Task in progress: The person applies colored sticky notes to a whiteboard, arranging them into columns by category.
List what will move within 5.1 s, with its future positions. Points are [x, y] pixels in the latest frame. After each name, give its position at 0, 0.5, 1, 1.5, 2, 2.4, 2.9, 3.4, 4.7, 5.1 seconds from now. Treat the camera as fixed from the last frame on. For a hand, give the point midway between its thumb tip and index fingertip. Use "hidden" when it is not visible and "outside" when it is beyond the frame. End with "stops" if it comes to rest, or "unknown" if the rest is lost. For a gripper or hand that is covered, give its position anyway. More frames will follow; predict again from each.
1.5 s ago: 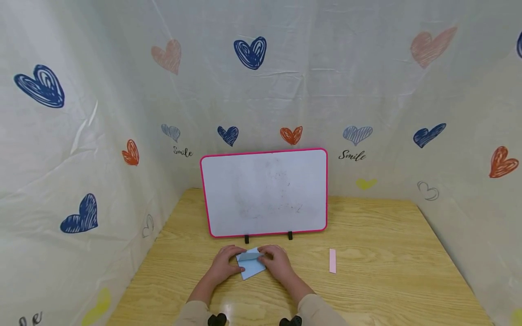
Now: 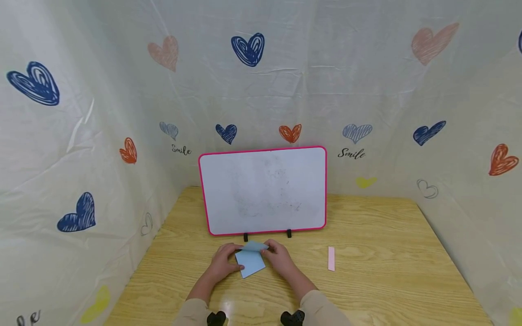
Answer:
light blue sticky note: [254, 246] [255, 245] [257, 242] [258, 240] [256, 243] [251, 244] [245, 235] [242, 220] [227, 196] [222, 188]
left hand: [241, 260] [241, 260] [242, 262] [242, 262] [242, 263] [242, 263] [237, 248] [234, 231] [216, 203] [212, 197]
right hand: [258, 252] [260, 251] [261, 248] [261, 247] [260, 248] [257, 247] [250, 241] [245, 229] [232, 209] [226, 199]

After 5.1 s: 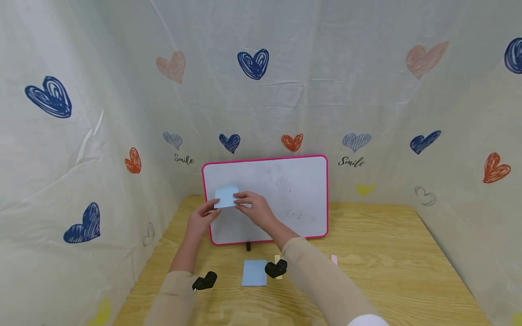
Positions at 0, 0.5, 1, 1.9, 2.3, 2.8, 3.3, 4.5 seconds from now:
light blue sticky note: [226, 197] [221, 188] [218, 184] [218, 183] [219, 184] [219, 184] [214, 182] [220, 182]
left hand: [216, 205] [204, 191] [203, 182] [205, 180] [206, 181] [206, 182] [207, 183] [209, 188]
right hand: [230, 207] [225, 197] [221, 192] [219, 193] [219, 195] [221, 196] [215, 197] [227, 200]

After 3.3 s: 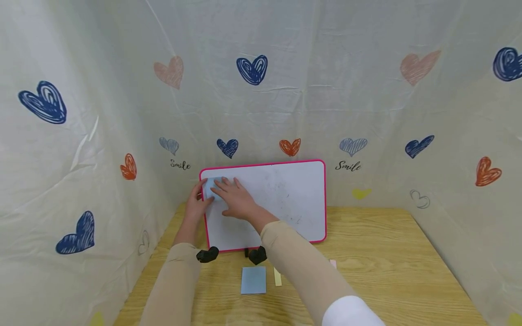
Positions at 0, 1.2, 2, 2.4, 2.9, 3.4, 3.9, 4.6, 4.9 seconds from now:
left hand: [205, 188] [206, 193] [211, 217] [220, 238] [237, 257] [244, 271] [247, 278] stops
right hand: [213, 203] [226, 206] [236, 224] [242, 239] [253, 258] [257, 271] [256, 276] stops

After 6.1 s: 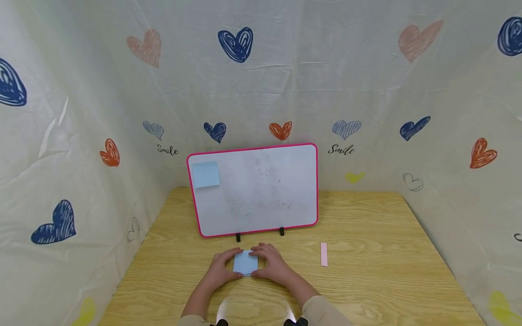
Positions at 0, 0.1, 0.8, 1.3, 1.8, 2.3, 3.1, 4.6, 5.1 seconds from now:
light blue sticky note: [245, 263] [246, 263] [246, 260] [247, 259] [248, 256] [250, 254] [251, 250] stops
right hand: [247, 267] [246, 267] [252, 270] [253, 264] [255, 259] [256, 256] [259, 252] [265, 249] [260, 248]

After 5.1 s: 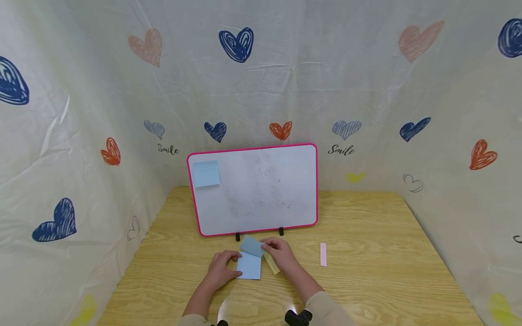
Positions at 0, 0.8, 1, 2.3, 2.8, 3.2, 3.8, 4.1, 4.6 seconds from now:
light blue sticky note: [252, 246] [254, 242] [254, 241] [246, 231] [226, 223] [214, 204] [209, 199] stops
left hand: [239, 268] [238, 268] [238, 267] [236, 262] [214, 243] [201, 228] [191, 210] [191, 202] [192, 198]
right hand: [259, 248] [262, 241] [262, 240] [253, 231] [233, 222] [221, 213] [214, 208] stops

